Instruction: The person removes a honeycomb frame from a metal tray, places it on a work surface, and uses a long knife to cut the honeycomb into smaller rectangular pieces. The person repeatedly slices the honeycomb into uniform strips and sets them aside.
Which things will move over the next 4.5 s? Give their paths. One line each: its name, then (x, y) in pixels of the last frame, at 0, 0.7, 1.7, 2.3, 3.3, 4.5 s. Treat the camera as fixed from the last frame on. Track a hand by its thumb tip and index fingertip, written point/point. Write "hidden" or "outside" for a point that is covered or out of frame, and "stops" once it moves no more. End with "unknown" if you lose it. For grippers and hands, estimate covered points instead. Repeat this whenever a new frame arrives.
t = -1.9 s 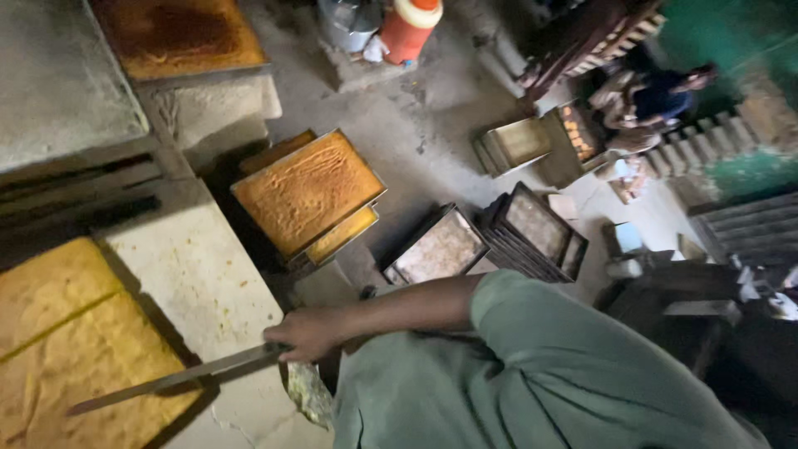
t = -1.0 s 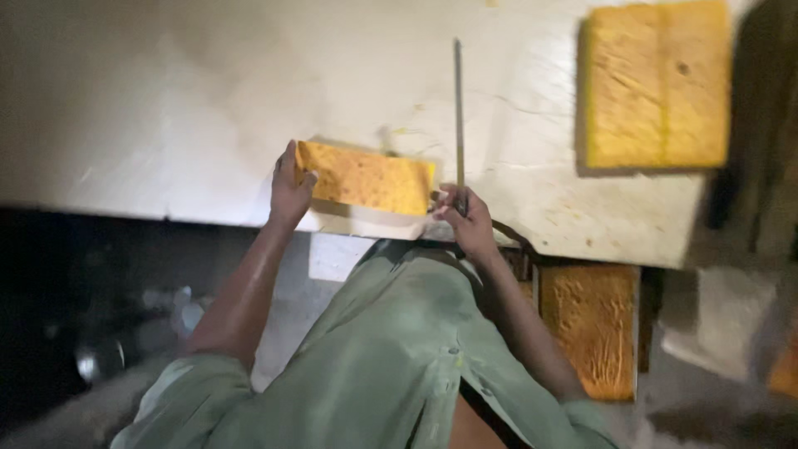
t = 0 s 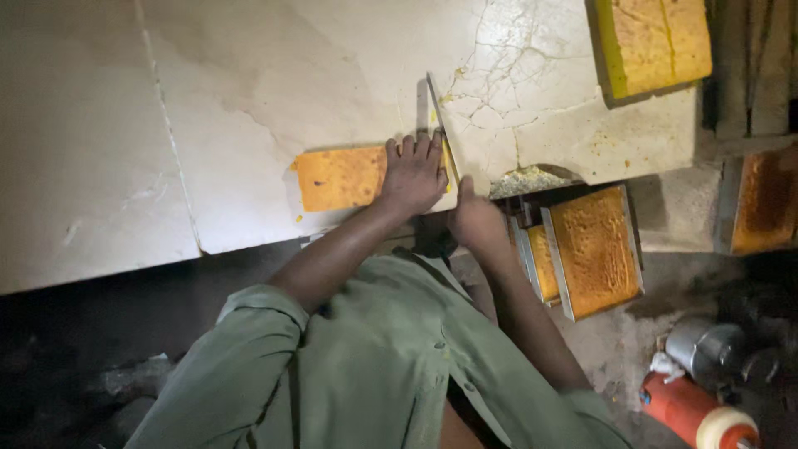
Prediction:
long knife: (444, 135) (475, 159) (458, 205) (453, 204) (427, 139) (418, 153)
left hand: (444, 174)/(436, 134) (440, 199)/(438, 185) (442, 168)/(429, 131) (437, 167)/(425, 130) (426, 164)/(414, 125) (416, 166)/(403, 127)
right hand: (458, 209)/(469, 185) (459, 230)/(472, 212) (458, 278)/(473, 239) (452, 280)/(469, 227) (435, 226)/(451, 193) (424, 245)/(441, 196)

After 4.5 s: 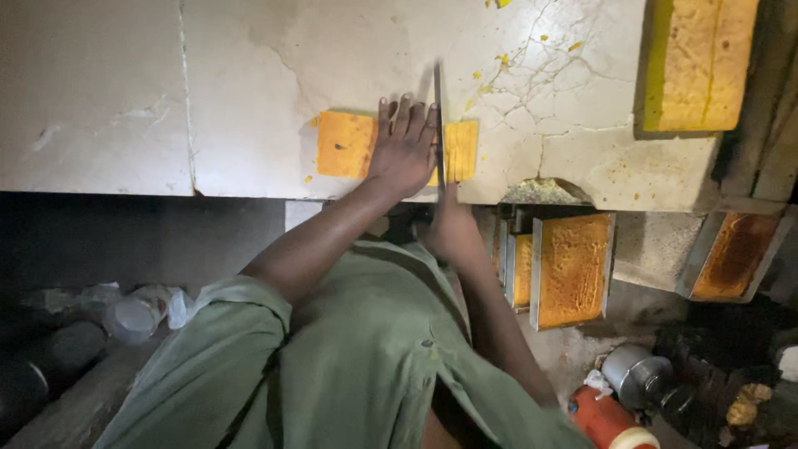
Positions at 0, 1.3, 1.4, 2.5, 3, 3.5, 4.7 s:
long knife: (439, 137) (437, 198) (427, 161) (423, 185) (420, 192) (411, 154) (405, 188)
left hand: (434, 150)/(431, 106) (424, 152)/(419, 108) (424, 152)/(418, 107) (413, 151)/(407, 108) (407, 151)/(402, 108) (401, 147)/(396, 103) (392, 148)/(387, 102)
right hand: (423, 231)/(451, 186) (424, 266)/(442, 228) (417, 240)/(441, 203) (409, 266)/(431, 231) (404, 267)/(431, 223) (394, 237)/(422, 188) (393, 257)/(410, 218)

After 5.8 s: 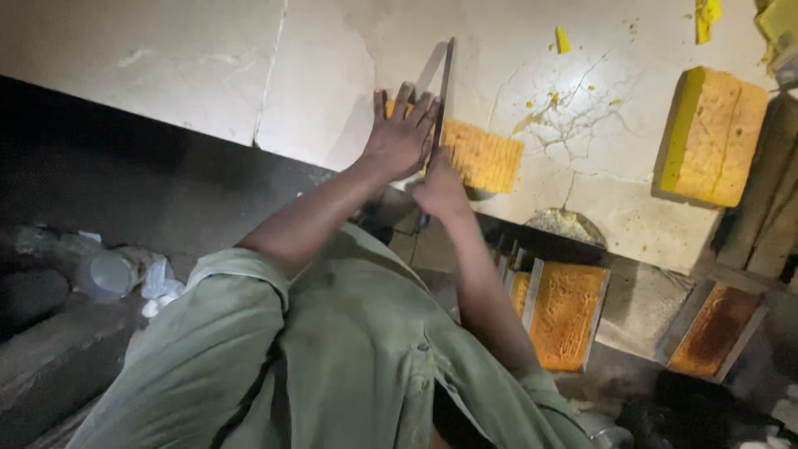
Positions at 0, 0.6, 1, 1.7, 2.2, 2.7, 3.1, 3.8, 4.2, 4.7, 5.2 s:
long knife: (440, 118) (443, 115) (429, 157) (431, 136) (417, 170) (416, 191) (423, 102) (416, 115) (413, 133) (402, 195) (406, 106)
left hand: (428, 139)/(433, 99) (427, 144)/(434, 104) (427, 149)/(432, 107) (418, 144)/(425, 105) (418, 146)/(423, 104) (414, 147)/(418, 108) (407, 136)/(412, 93) (404, 136)/(411, 94) (403, 138)/(409, 95) (400, 138)/(407, 97) (389, 130)/(395, 94)
right hand: (412, 194)/(439, 166) (409, 200)/(438, 171) (402, 237)/(436, 203) (397, 214)/(428, 184) (397, 243)/(422, 217) (390, 267)/(421, 231) (392, 191)/(425, 157) (385, 204)/(408, 174) (388, 211)/(407, 188) (372, 263)/(395, 234) (372, 186)/(407, 154)

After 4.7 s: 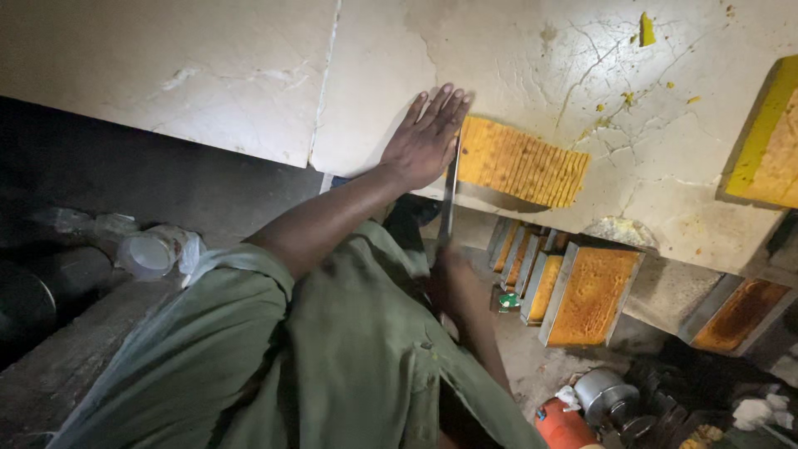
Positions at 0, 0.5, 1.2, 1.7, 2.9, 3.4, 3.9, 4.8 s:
long knife: (450, 197) (461, 105) (457, 119) (606, 205) outside (395, 3) (708, 182) (777, 199)
yellow-orange cake strip: (516, 160) (514, 161) (523, 163) (523, 163) outside hidden hidden hidden
thin yellow cake offcut: hidden hidden (440, 137) outside hidden hidden hidden hidden
left hand: (454, 142)/(464, 97) (443, 134)/(450, 92) (433, 125)/(430, 84) (380, 18)/outside unknown
right hand: (420, 268)/(443, 238) (421, 193)/(459, 156) (418, 211)/(447, 186) (532, 262)/(560, 248) outside (457, 68)/(457, 53) (648, 237)/(640, 237) (708, 231)/(714, 225)

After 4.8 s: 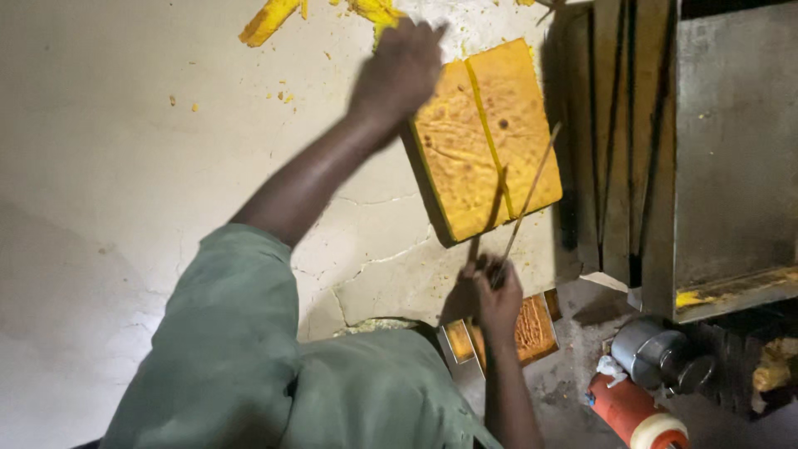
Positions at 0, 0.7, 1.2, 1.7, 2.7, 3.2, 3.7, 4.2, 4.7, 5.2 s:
long knife: (530, 200) (275, 283) (301, 306) (253, 293) (334, 320) (287, 308) (133, 237) (139, 277) (207, 335) (208, 352)
yellow-orange cake strip: (458, 150) (198, 329) (180, 351) (163, 358) (153, 363) (109, 308) (97, 317) (98, 313) (83, 332) outside
thin yellow cake offcut: hidden hidden hidden hidden (233, 281) (242, 249) stops
left hand: (427, 62)/(428, 40) (160, 331)/(106, 314) (248, 370)/(234, 313) (248, 344)/(227, 306) (238, 333)/(240, 301) (104, 243)/(59, 208) (146, 388)/(108, 344) (156, 369)/(130, 334) (159, 370)/(131, 335) (73, 293)/(52, 267)
right hand: (477, 271)/(482, 259) (307, 339)/(303, 334) (317, 376)/(325, 353) (286, 361)/(291, 340) (329, 386)/(342, 367) (302, 379)/(313, 361) (164, 320)/(177, 287) (170, 351)/(179, 322) (234, 406)/(243, 378) (257, 401)/(264, 386)

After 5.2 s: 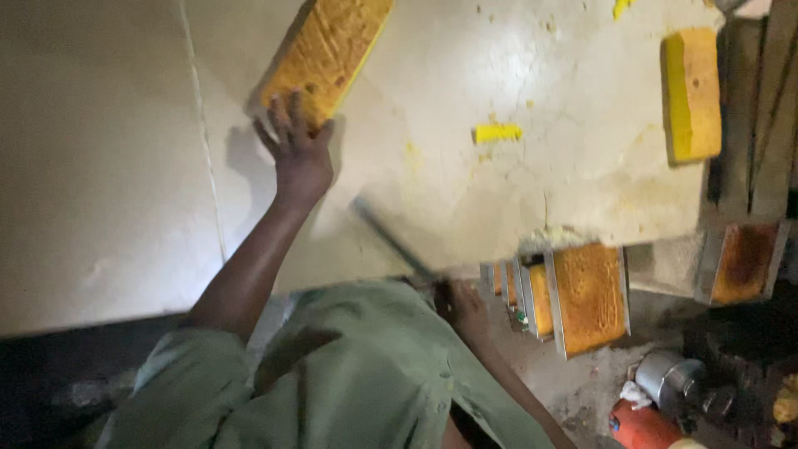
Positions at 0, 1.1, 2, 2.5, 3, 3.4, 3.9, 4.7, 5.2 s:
long knife: (395, 243) (487, 180) (465, 205) (461, 182) (456, 196) (467, 253) (462, 250) (448, 232) (458, 261)
yellow-orange cake strip: (327, 52) (411, 218) (400, 229) (400, 229) (404, 226) stops
left hand: (336, 150)/(337, 120) (447, 240)/(442, 178) (463, 223)/(456, 188) (460, 219)/(454, 181) (456, 217)/(448, 180) (454, 223)/(446, 185) (450, 220)/(442, 183) (444, 221)/(434, 185) (441, 221)/(431, 183)
right hand: (436, 292)/(444, 280) (495, 246)/(495, 236) (469, 282)/(482, 251) (457, 260)/(475, 228) (453, 277)/(470, 241) (463, 337)/(478, 285) (467, 306)/(477, 265) (451, 311)/(470, 263) (453, 335)/(471, 288)

